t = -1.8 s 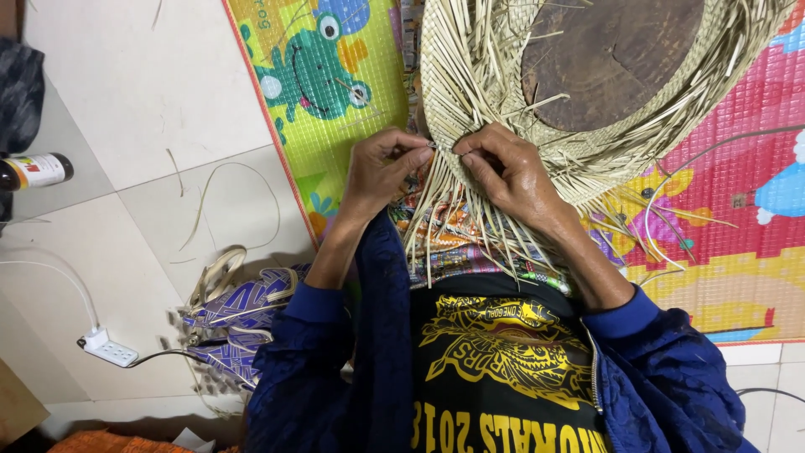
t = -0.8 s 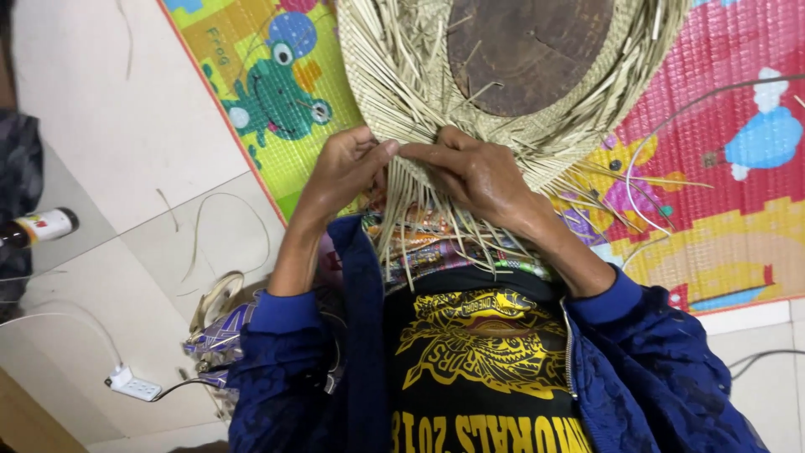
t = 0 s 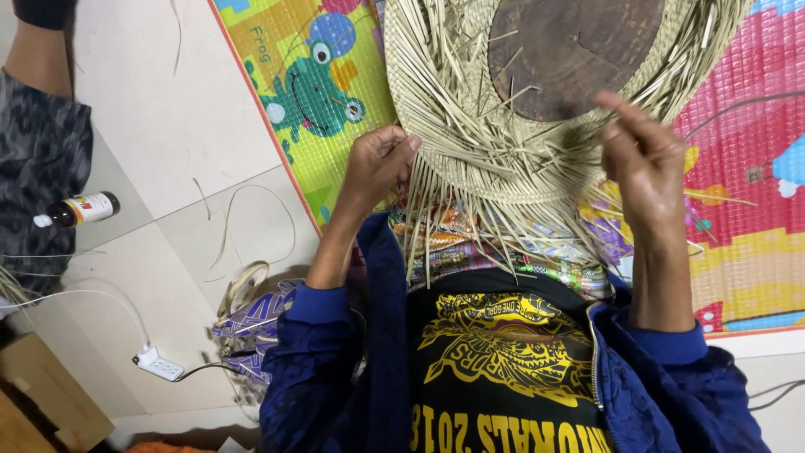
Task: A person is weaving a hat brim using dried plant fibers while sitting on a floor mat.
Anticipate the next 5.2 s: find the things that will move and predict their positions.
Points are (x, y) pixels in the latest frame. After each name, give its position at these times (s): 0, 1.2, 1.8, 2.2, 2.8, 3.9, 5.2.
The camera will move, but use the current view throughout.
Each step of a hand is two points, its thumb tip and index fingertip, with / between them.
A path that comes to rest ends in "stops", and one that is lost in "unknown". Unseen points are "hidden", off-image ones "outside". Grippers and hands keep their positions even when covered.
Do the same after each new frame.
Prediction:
left hand: (416, 144)/(410, 158) (428, 158)/(423, 146) (415, 160)/(411, 153) (417, 158)/(412, 150) (416, 159)/(411, 151) (399, 163)/(401, 135) (409, 169)/(409, 163)
right hand: (603, 131)/(603, 99) (454, 173)/(439, 171) (458, 171)/(437, 167) (458, 186)/(429, 164) (451, 173)/(427, 171) (457, 169)/(441, 159) (450, 165)/(437, 154)

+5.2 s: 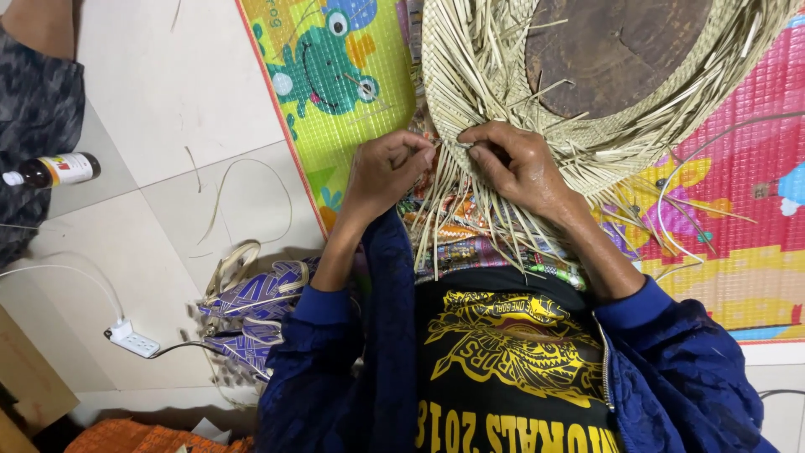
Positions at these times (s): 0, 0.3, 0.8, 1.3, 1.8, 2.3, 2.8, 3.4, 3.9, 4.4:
left hand: (431, 152)/(431, 146) (433, 149)/(435, 146) (431, 146)/(437, 142) (423, 154)/(431, 141) (438, 183)/(438, 146) (451, 186)/(455, 149) (455, 181)/(452, 178) (435, 169)/(441, 162) (429, 158)/(432, 151) (434, 156)/(438, 149)
right hand: (475, 151)/(463, 138) (474, 155)/(463, 144) (476, 155)/(465, 144) (477, 154)/(462, 140) (450, 175)/(440, 153) (456, 181)/(455, 179) (459, 179)/(461, 177) (497, 152)/(501, 148) (497, 157)/(487, 148) (494, 162)/(474, 152)

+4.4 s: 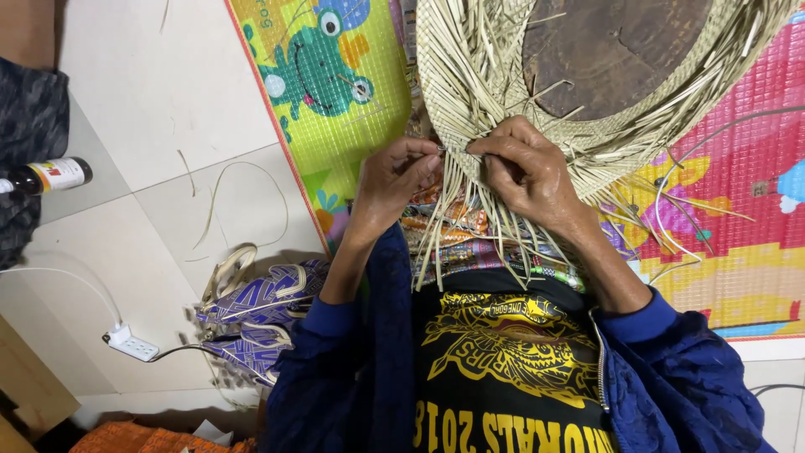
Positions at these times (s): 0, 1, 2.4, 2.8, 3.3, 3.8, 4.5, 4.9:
left hand: (432, 158)/(436, 150) (434, 145)/(435, 152) (439, 133)/(435, 152) (442, 137)/(434, 153) (441, 149)/(437, 144) (437, 154)/(433, 144) stops
right hand: (494, 162)/(473, 153) (489, 161)/(470, 155) (515, 162)/(470, 148) (573, 188)/(540, 166) (507, 168)/(475, 162) (494, 168)/(464, 164) (486, 159)/(461, 161) (499, 151)/(462, 153)

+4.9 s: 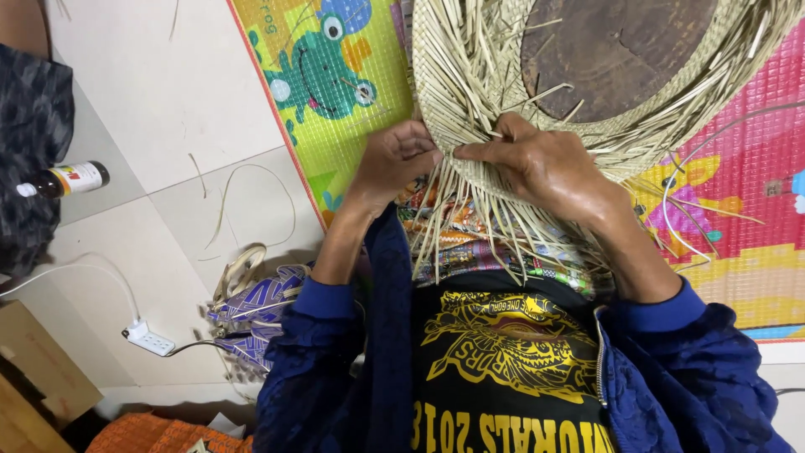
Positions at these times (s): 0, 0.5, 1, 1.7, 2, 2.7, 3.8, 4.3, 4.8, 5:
left hand: (440, 156)/(437, 145) (440, 155)/(433, 145) (439, 157)/(434, 144) (436, 156)/(451, 151) (443, 158)/(452, 153) (445, 161)/(457, 155) (439, 161)/(438, 154) (441, 157)/(431, 141) (440, 150)/(429, 133) (446, 155)/(437, 135)
right hand: (501, 150)/(464, 152) (484, 157)/(462, 159) (484, 154)/(463, 158) (478, 164)/(469, 156) (476, 155)/(467, 148) (477, 159)/(466, 151) (477, 163)/(470, 156) (477, 164)/(470, 154) (479, 162)/(462, 156) (497, 166)/(472, 155)

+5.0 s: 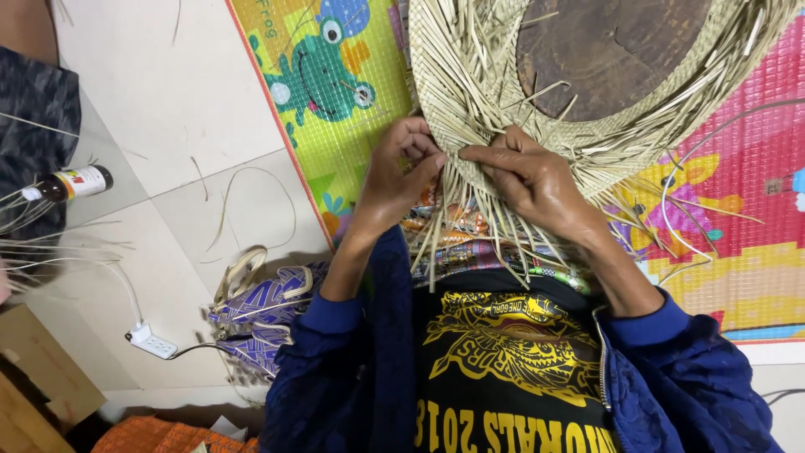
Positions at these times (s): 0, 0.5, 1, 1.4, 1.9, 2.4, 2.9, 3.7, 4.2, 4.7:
left hand: (443, 157)/(434, 136) (441, 146)/(435, 163) (443, 145)/(434, 161) (442, 157)/(437, 154) (446, 164)/(434, 160) (451, 164)/(448, 158) (439, 164)/(434, 148) (445, 162)/(436, 150) (434, 170)/(444, 158) (438, 172)/(441, 165)
right hand: (493, 167)/(468, 156) (491, 172)/(451, 157) (562, 178)/(542, 158) (497, 174)/(471, 172) (489, 164)/(458, 163) (494, 174)/(468, 167) (490, 168)/(462, 167) (483, 157)/(471, 164) (478, 170)/(468, 161) (479, 161)/(469, 156)

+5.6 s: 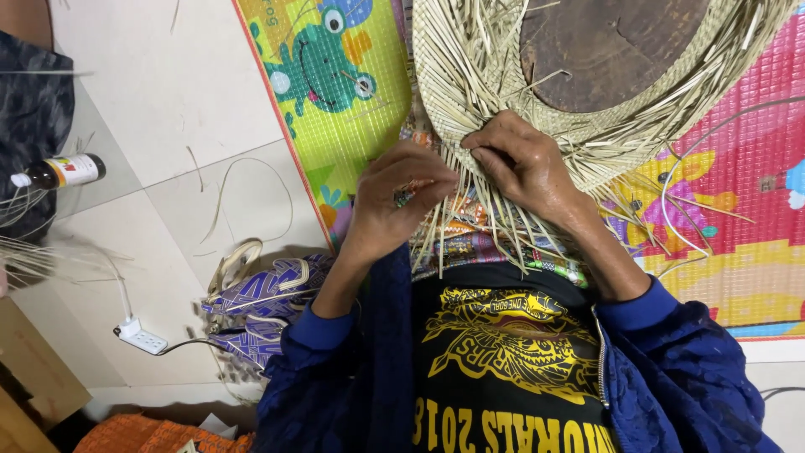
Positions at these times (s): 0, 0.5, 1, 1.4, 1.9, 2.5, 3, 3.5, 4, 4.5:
left hand: (453, 186)/(457, 179) (436, 158)/(437, 153) (439, 159)/(436, 154) (444, 156)/(436, 154) (446, 159)/(437, 145) (444, 138)/(436, 157) (446, 138)/(437, 156) (446, 150)/(435, 146) (447, 158)/(437, 155) (453, 158)/(441, 148)
right hand: (478, 153)/(471, 146) (478, 156)/(469, 152) (479, 159)/(470, 155) (479, 162)/(471, 154) (496, 158)/(468, 149) (508, 163)/(462, 149) (585, 165)/(571, 141) (499, 164)/(473, 161) stops

